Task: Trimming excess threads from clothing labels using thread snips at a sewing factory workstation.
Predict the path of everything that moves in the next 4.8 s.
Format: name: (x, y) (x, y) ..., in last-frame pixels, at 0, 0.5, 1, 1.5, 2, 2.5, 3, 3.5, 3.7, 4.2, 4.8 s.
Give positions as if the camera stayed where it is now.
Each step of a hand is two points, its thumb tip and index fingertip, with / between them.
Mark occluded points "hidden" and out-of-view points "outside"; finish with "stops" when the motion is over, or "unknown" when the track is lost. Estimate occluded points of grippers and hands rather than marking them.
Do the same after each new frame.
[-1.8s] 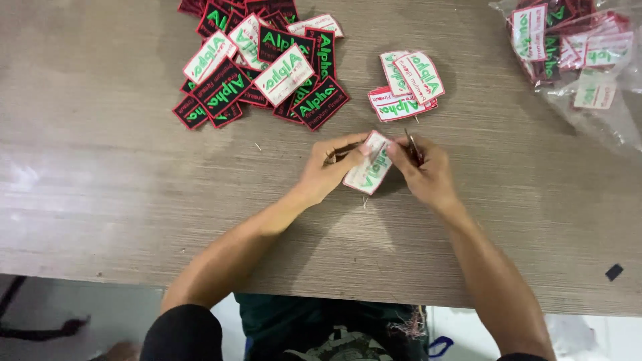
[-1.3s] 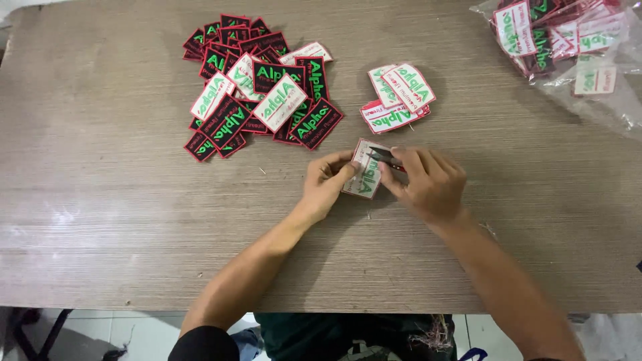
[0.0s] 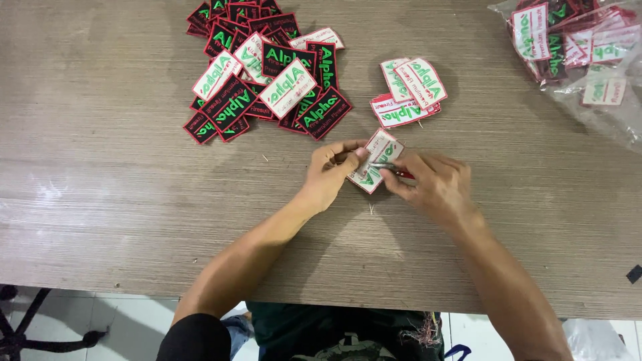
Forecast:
black Alpha label with red border and white back: (375, 160) (375, 162) (388, 144) (378, 154) (385, 146) (359, 154) (377, 191) (374, 175) (372, 171) (377, 162) (383, 163)
red-handled thread snips: (395, 168) (414, 154) (435, 144) (422, 150) (430, 146) (405, 197) (459, 143) (423, 157) (414, 161) (390, 154) (395, 154)
left hand: (367, 150)/(368, 140) (378, 167)/(370, 146) (338, 134)/(345, 128) (343, 131)/(350, 132) (336, 127)/(347, 120) (354, 146)/(343, 171) (378, 183)/(362, 195) (369, 167)/(365, 183) (367, 158)/(366, 149) (358, 149)/(359, 144) (364, 154)/(363, 148)
right hand: (383, 166)/(398, 162) (393, 156)/(400, 162) (410, 139)/(418, 161) (397, 147)/(403, 162) (405, 141)/(412, 158) (382, 186)/(377, 184) (434, 131)/(425, 137) (396, 163)/(397, 160) (390, 156)/(396, 160) (385, 160)/(402, 150) (386, 156)/(404, 148)

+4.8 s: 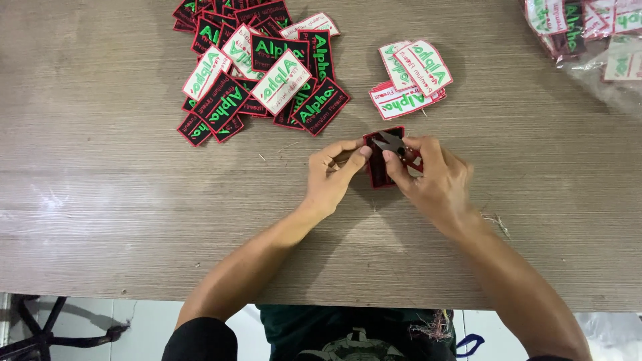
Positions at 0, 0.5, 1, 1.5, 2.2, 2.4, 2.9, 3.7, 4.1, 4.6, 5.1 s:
black Alpha label with red border and white back: (386, 157) (386, 154) (388, 157) (383, 166) (387, 156) (385, 151) (388, 141) (392, 138) (390, 142) (389, 148) (390, 151)
red-handled thread snips: (398, 148) (396, 147) (396, 150) (396, 153) (420, 142) (411, 143) (393, 147) (392, 147) (392, 147) (390, 150) (403, 147)
right hand: (389, 151)/(407, 141) (387, 152)/(405, 142) (389, 149)/(403, 146) (386, 151)/(401, 147) (399, 141)/(406, 141) (403, 146)/(417, 139) (383, 151)/(400, 141) (382, 151)/(401, 142) (385, 152)/(402, 143) (384, 153)/(401, 146) (395, 148)/(411, 143)

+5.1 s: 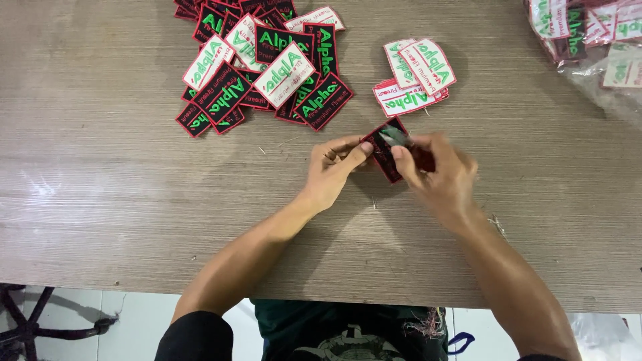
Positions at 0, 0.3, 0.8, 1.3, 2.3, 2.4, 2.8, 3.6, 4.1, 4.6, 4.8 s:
black Alpha label with red border and white back: (392, 148) (390, 149) (380, 162) (378, 164) (377, 169) (375, 171) (379, 167) (379, 158) (382, 150) (375, 142) (377, 145)
red-handled thread snips: (406, 145) (415, 150) (402, 143) (396, 145) (407, 152) (404, 154) (417, 145) (415, 147) (422, 137) (391, 150) (391, 152)
right hand: (398, 146)/(414, 141) (401, 142)/(406, 147) (394, 144)/(412, 135) (389, 146)/(408, 139) (391, 152)/(412, 144) (393, 151)/(409, 150) (397, 147)/(412, 140) (392, 146)/(398, 158) (402, 137)/(407, 154) (383, 153)/(403, 147) (385, 152)/(401, 152)

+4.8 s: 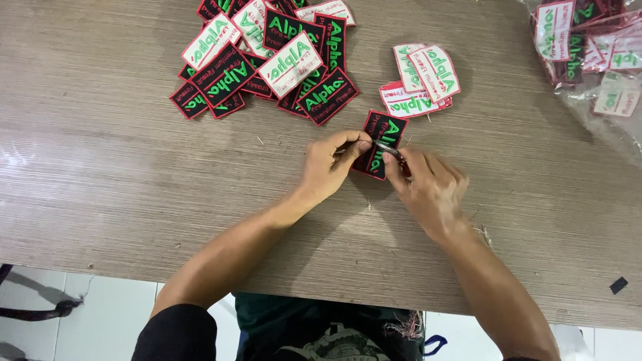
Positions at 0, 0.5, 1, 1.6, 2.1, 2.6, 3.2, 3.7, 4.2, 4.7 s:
black Alpha label with red border and white back: (379, 145) (385, 148) (377, 157) (389, 134) (376, 128) (377, 131) (352, 126) (358, 128) (364, 132) (373, 140)
red-handled thread snips: (394, 154) (427, 145) (417, 152) (436, 145) (417, 158) (418, 159) (403, 153) (396, 155) (420, 152) (430, 147)
left hand: (366, 142)/(370, 137) (317, 111)/(350, 126) (337, 117)/(352, 105) (377, 159)/(376, 142) (374, 154)/(369, 127) (380, 156)/(375, 140) (372, 147)/(362, 129) (374, 149)/(365, 130) (377, 154)/(367, 128) (382, 162)/(375, 130)
right hand: (388, 154)/(403, 155) (400, 148)/(403, 158) (389, 151)/(393, 162) (411, 136)/(408, 149) (388, 145)/(395, 143) (400, 150)/(395, 150) (389, 155)/(402, 146) (389, 154)/(401, 150) (403, 150)/(412, 145) (404, 144)/(404, 139)

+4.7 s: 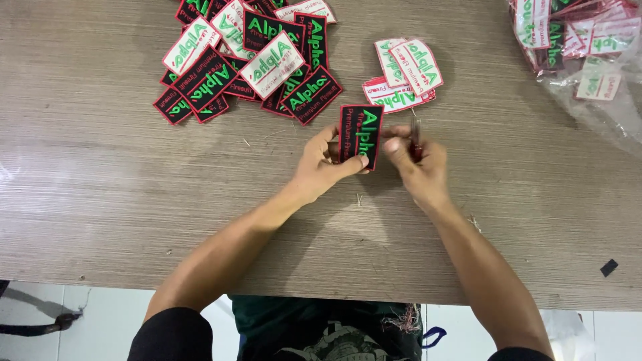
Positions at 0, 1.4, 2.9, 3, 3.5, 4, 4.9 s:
black Alpha label with red border and white back: (359, 137) (349, 124) (334, 128) (333, 130) (340, 132) (342, 128) (344, 127)
red-handled thread snips: (415, 142) (416, 133) (386, 147) stops
left hand: (368, 160)/(360, 128) (364, 147)/(359, 133) (356, 144)/(350, 133) (357, 145)/(352, 133) (365, 150)/(359, 138) (360, 148)/(356, 136) (355, 148)/(349, 140)
right hand: (390, 140)/(390, 135) (403, 128)/(396, 140) (374, 148)/(392, 141) (372, 149)/(390, 141) (384, 148)/(397, 145) (380, 151)/(396, 146) (377, 148)/(400, 147)

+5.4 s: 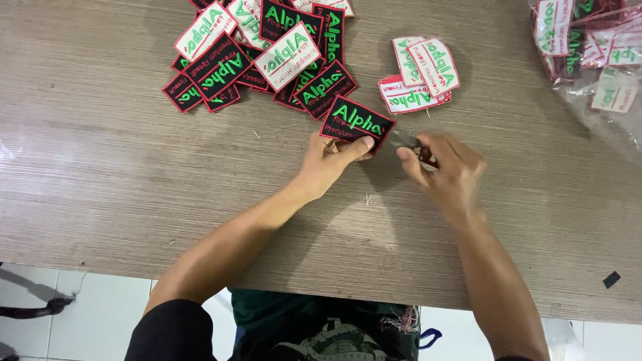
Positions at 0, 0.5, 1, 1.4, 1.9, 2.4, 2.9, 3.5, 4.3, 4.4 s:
black Alpha label with red border and white back: (357, 125) (358, 121) (360, 123) (358, 122) (361, 122) (363, 126) (363, 127) (371, 134) (366, 155) (368, 156)
red-handled thread snips: (415, 146) (406, 151) (407, 152) (411, 153) (401, 163) (399, 166) (420, 152) (428, 140) (419, 126) (408, 145)
left hand: (372, 141)/(372, 131) (370, 142)/(370, 133) (370, 144)/(369, 138) (369, 140)/(367, 133) (373, 143)/(367, 140) (373, 144)/(369, 144) (375, 146)/(372, 144) (367, 128)/(361, 130) (364, 156)/(360, 136) (364, 155)/(360, 131)
right hand: (399, 146)/(418, 143) (390, 149)/(408, 146) (392, 151)/(409, 149) (396, 153)/(415, 150) (389, 163)/(409, 158) (387, 164)/(407, 161) (411, 156)/(420, 151) (390, 149)/(415, 150) (394, 127)/(399, 130) (371, 148)/(385, 141)

